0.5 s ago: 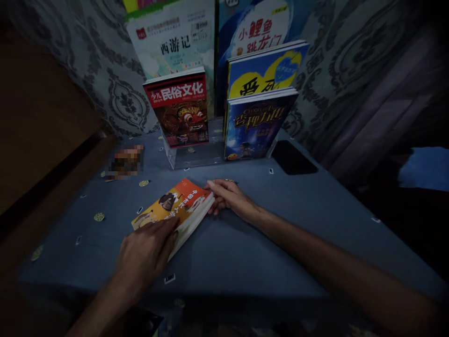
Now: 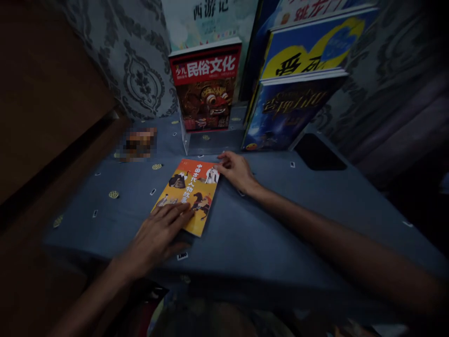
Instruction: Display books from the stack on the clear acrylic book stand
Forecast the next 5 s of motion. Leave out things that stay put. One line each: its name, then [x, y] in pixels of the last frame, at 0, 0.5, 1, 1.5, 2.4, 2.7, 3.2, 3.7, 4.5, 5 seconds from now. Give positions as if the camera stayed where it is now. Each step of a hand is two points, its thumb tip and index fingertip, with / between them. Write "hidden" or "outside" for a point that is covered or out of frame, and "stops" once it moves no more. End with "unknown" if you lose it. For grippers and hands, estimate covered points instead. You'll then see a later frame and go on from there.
orange and yellow paperback book: [187, 195] [190, 195] [194, 197] [190, 191] [194, 190] [194, 191] [195, 185] [196, 177] [197, 175] [194, 179]
left hand: [187, 238]/[194, 213] [185, 216]/[191, 203] [182, 183]/[184, 173] [217, 192]/[212, 184] [216, 185]/[213, 184] [205, 179]/[202, 178] [181, 175]/[182, 176] [196, 192]/[196, 178] [197, 204]/[207, 189] [180, 170]/[179, 161]
right hand: [215, 167]/[217, 161] [201, 205]/[203, 196] [212, 191]/[208, 178] [237, 170]/[230, 164] [242, 171]/[230, 164] [235, 181]/[223, 178] [214, 174]/[205, 164] [214, 171]/[208, 161] [212, 187]/[208, 181] [208, 199]/[206, 178]

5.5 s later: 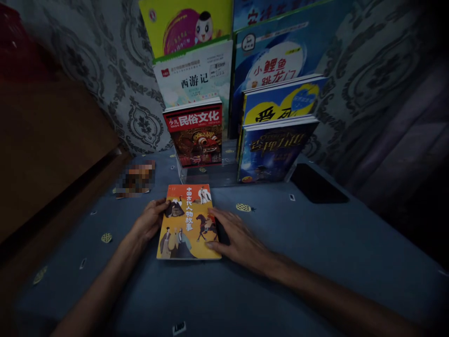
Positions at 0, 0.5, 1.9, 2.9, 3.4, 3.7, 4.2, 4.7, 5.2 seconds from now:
orange and yellow paperback book: [189, 221] [191, 202] [196, 225] [193, 226] [190, 223] [190, 223] [190, 225] [187, 223] [186, 230]
left hand: [175, 203]/[175, 200] [171, 187]/[174, 177] [221, 214]/[210, 202] [218, 215]/[210, 208] [198, 268]/[203, 233] [200, 265]/[202, 234] [179, 206]/[183, 196] [177, 206]/[180, 195] [174, 210]/[179, 199]
right hand: [207, 242]/[204, 210] [211, 209]/[207, 194] [229, 210]/[223, 187] [228, 212]/[223, 187] [220, 217]/[212, 197] [211, 223]/[203, 206] [202, 212]/[200, 198] [200, 250]/[196, 227] [203, 278]/[193, 253]

